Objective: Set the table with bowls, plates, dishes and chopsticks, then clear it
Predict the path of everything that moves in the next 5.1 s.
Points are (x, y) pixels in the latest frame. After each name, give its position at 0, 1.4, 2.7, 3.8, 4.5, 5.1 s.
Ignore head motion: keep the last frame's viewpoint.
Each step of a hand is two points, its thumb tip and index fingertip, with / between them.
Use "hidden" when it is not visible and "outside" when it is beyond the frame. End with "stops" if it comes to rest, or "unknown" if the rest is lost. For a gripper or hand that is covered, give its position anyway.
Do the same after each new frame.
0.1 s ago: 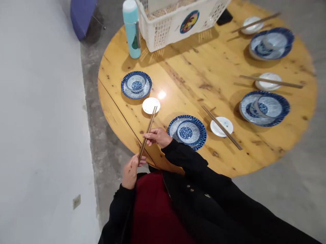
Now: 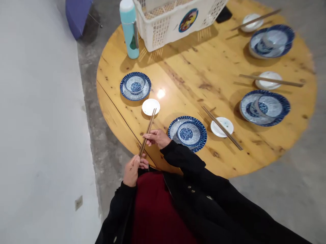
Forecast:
pair of wooden chopsticks: (148, 134) (148, 103) (144, 107) (144, 107) (144, 107) (150, 101)
left hand: (139, 156)/(145, 156) (135, 115)/(135, 122) (117, 106)/(119, 110) (143, 144)/(141, 145) (114, 120)/(116, 122) (143, 113)/(141, 111)
right hand: (143, 136)/(144, 138) (148, 107)/(150, 107) (138, 137)/(139, 139) (176, 189)/(172, 182) (171, 181)/(170, 178) (175, 184)/(173, 181)

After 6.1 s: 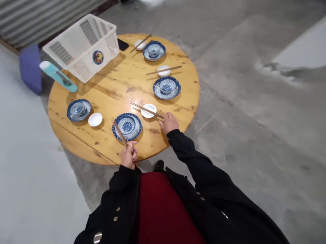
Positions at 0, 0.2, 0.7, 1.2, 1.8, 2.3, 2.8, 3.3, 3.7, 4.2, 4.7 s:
pair of wooden chopsticks: (123, 139) (133, 139) (160, 117) (172, 109) (243, 83) (227, 66) (201, 58) (194, 56) (203, 20) outside (177, 6)
pair of wooden chopsticks: (148, 111) (146, 112) (168, 117) (176, 108) (242, 85) (218, 75) (197, 63) (191, 63) hidden hidden hidden
pair of wooden chopsticks: (164, 70) (164, 70) (164, 70) (164, 70) (164, 70) (164, 70) (164, 70) (166, 70) (195, 27) (197, 14) (173, 18)
left hand: (132, 141)/(135, 144) (143, 139)/(145, 142) (167, 117)/(171, 119) (180, 109)/(183, 115) (257, 83)/(250, 94) (237, 63)/(232, 73) (201, 52)/(201, 61) (190, 53)/(191, 59) (199, 16)/(197, 26) outside/(202, 8) (176, 2)/(179, 11)
right hand: (160, 121)/(164, 115) (158, 123)/(160, 120) (173, 135)/(171, 140) (180, 129)/(175, 132) (249, 107)/(242, 116) (235, 91)/(228, 96) (193, 58)/(189, 58) (180, 67)/(181, 70) (215, 15)/(215, 25) (216, 3)/(216, 13) (187, 9)/(191, 16)

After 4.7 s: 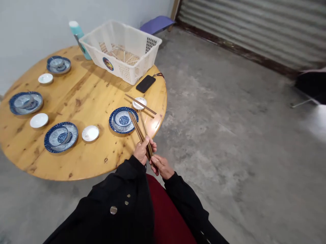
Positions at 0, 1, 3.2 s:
pair of wooden chopsticks: (141, 138) (133, 113) hidden
pair of wooden chopsticks: (147, 138) (135, 112) hidden
pair of wooden chopsticks: (141, 104) (139, 107) (150, 75)
left hand: (150, 136)/(152, 144) (142, 105)/(143, 110) (163, 86)/(160, 93)
right hand: (151, 157)/(150, 165) (150, 114)/(152, 115) (144, 78)/(152, 83)

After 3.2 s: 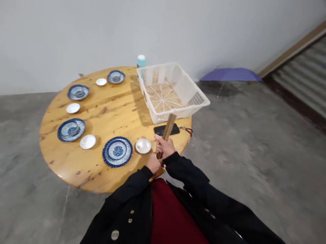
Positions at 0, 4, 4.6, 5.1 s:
pair of wooden chopsticks: (166, 136) (180, 105) stops
left hand: (170, 158)/(163, 160) (138, 161)/(138, 163) (125, 177)/(127, 178) (122, 189)/(124, 189)
right hand: (152, 138)/(159, 146) (180, 126)/(177, 126) (160, 158)/(162, 160) (158, 172)/(161, 172)

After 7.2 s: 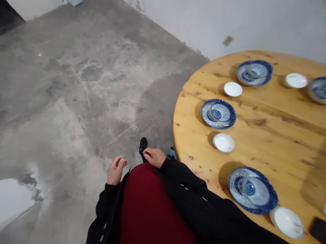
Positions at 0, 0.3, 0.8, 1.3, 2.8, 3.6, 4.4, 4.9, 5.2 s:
blue-and-white patterned bowl: (321, 90) (321, 90) (321, 90) (321, 90) (321, 90) (314, 73) (244, 73) (248, 75) (251, 70)
blue-and-white patterned bowl: (256, 70) (256, 70) (256, 70) (256, 70) (256, 70) (256, 70) (256, 70) (258, 66) (263, 59)
left hand: (126, 158)/(126, 158) (125, 119)/(124, 125) (154, 79)/(150, 88) (152, 39)/(150, 52) outside outside (285, 48)/(285, 58) (285, 53)/(273, 62) (295, 42)/(282, 52)
right hand: (145, 155)/(143, 156) (141, 122)/(139, 124) (160, 94)/(157, 95) (156, 60)/(155, 62) (240, 46)/(231, 52) (291, 34)/(282, 42) (267, 57)/(260, 67) (267, 61)/(262, 66) (270, 53)/(270, 55)

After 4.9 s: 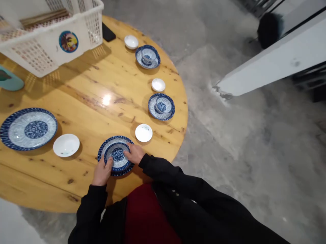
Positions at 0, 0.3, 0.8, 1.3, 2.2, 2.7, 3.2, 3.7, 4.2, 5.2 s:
blue-and-white patterned bowl: (117, 155) (121, 158) (151, 169) (204, 163) (191, 115) (166, 105) (162, 107) (162, 108) (162, 108) (208, 73)
blue-and-white patterned bowl: (162, 105) (162, 105) (162, 105) (162, 105) (162, 105) (162, 105) (162, 105) (162, 105) (166, 107) (214, 71)
left hand: (111, 156)/(111, 154) (113, 160)/(115, 157) (148, 170)/(149, 167) (210, 164)/(206, 161) (192, 116)/(186, 118) (168, 105)/(165, 109) (166, 106)/(156, 108) (165, 104)/(155, 108) (165, 103)/(159, 105) (213, 65)/(205, 68)
right hand: (124, 151)/(124, 148) (131, 154)/(127, 154) (163, 167)/(159, 167) (218, 161)/(211, 160) (204, 108)/(200, 111) (177, 94)/(175, 97) (171, 96)/(163, 94) (170, 97)/(163, 95) (171, 99)/(166, 100) (217, 63)/(211, 67)

